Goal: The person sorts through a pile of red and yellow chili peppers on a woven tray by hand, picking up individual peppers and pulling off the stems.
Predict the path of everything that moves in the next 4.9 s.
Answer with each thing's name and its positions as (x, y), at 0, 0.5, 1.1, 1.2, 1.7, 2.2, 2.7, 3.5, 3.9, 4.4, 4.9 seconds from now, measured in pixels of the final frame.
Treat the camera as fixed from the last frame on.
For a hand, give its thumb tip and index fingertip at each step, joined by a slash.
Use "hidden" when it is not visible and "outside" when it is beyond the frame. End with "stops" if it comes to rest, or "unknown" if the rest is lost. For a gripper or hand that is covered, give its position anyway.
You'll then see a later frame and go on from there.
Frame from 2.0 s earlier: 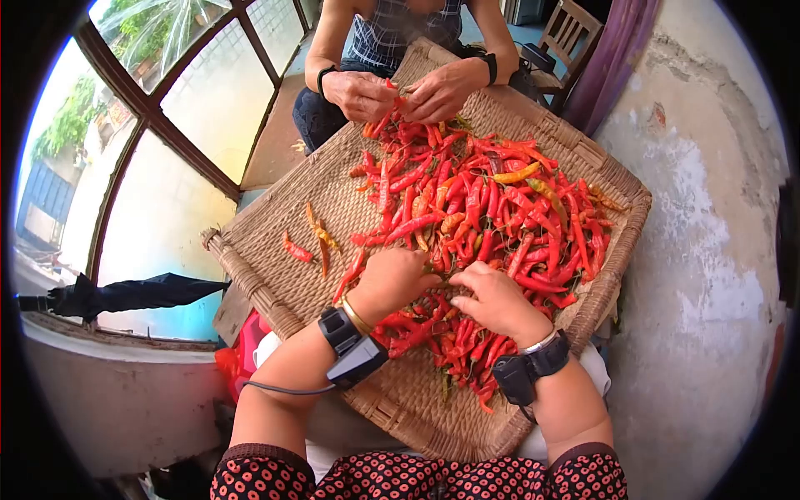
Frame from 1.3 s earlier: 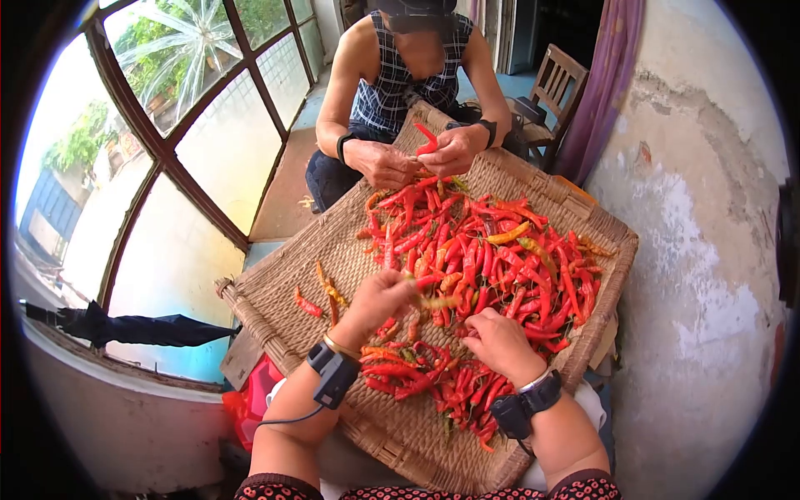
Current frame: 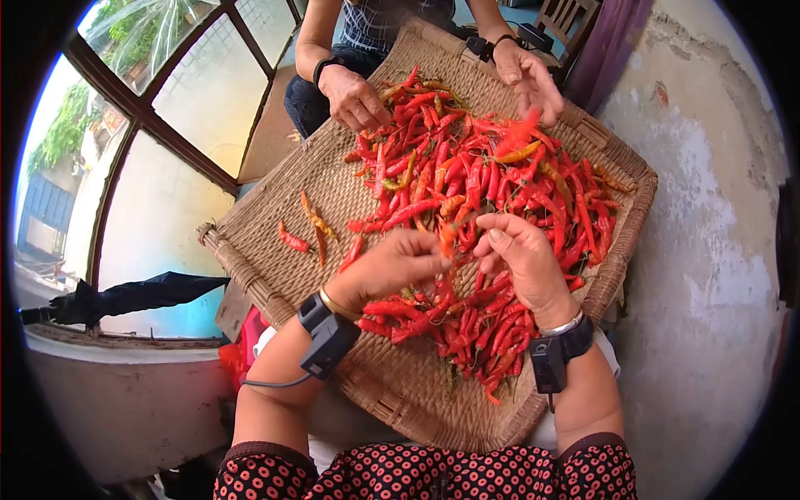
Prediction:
short orange-red chili pepper: (448, 237) (450, 206) stops
red chili pepper: hidden hidden (413, 191) (389, 178) (384, 175) hidden hidden hidden hidden hidden hidden
red chili pepper: hidden hidden hidden hidden hidden hidden hidden (435, 305) (434, 294) (413, 218) hidden
left hand: (447, 262)/(446, 269) (436, 245)/(445, 236) (422, 224)/(430, 224) (405, 206)/(412, 198) (444, 297)/(444, 282) (397, 208)/(396, 212) (402, 300)/(402, 291) (419, 332)/(407, 319) (419, 305)/(417, 294) (402, 238)/(400, 245) (411, 288)/(414, 278)
right hand: (493, 233)/(480, 229) (478, 299)/(467, 284) (471, 263)/(465, 244) (461, 289)/(450, 263) (456, 296)/(456, 289) (477, 254)/(479, 243) (457, 282)/(456, 267) (443, 320)/(442, 300) (439, 306)/(440, 289) (468, 257)/(467, 262) (459, 295)/(458, 286)

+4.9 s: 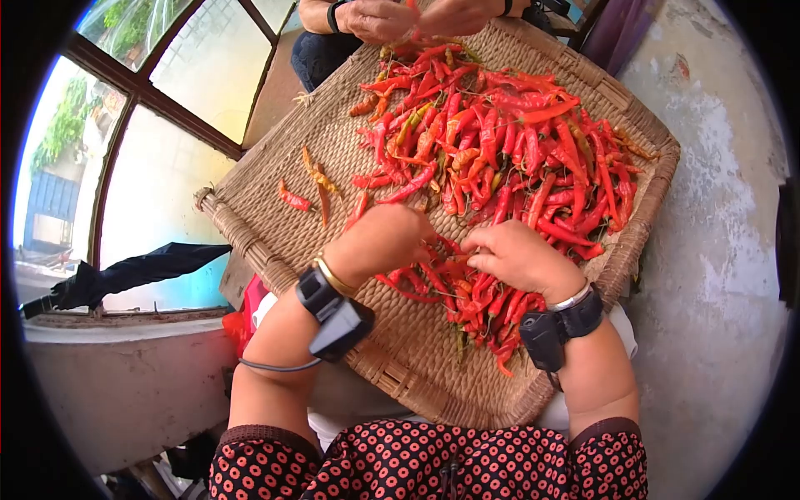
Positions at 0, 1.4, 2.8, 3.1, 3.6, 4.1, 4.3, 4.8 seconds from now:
small dark orange chili pepper: hidden hidden (454, 218) (443, 190) hidden hidden hidden hidden
long red chili pepper: hidden hidden hidden hidden hidden (488, 184) (485, 193) (460, 179)
left hand: (420, 248)/(424, 237) (439, 225)/(443, 199) (450, 184)/(450, 192) (435, 172)/(442, 180) (403, 138)/(406, 131) (470, 221)/(475, 194) (475, 210)/(478, 190) (452, 211)/(455, 205)
right hand: (473, 255)/(471, 246) (487, 251)/(485, 216) (473, 219)/(465, 215) (486, 200)/(477, 198) (507, 202)/(512, 187) (511, 182)/(518, 155) (495, 193)/(494, 179) (494, 198)/(498, 186)

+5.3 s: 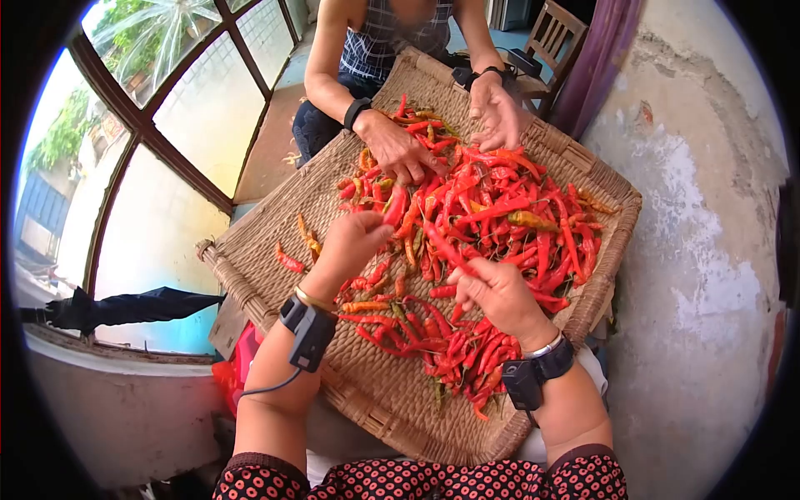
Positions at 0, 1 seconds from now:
left hand: (392, 237)/(386, 226) (423, 276)/(419, 216)
right hand: (463, 277)/(455, 279) (451, 285)/(475, 217)

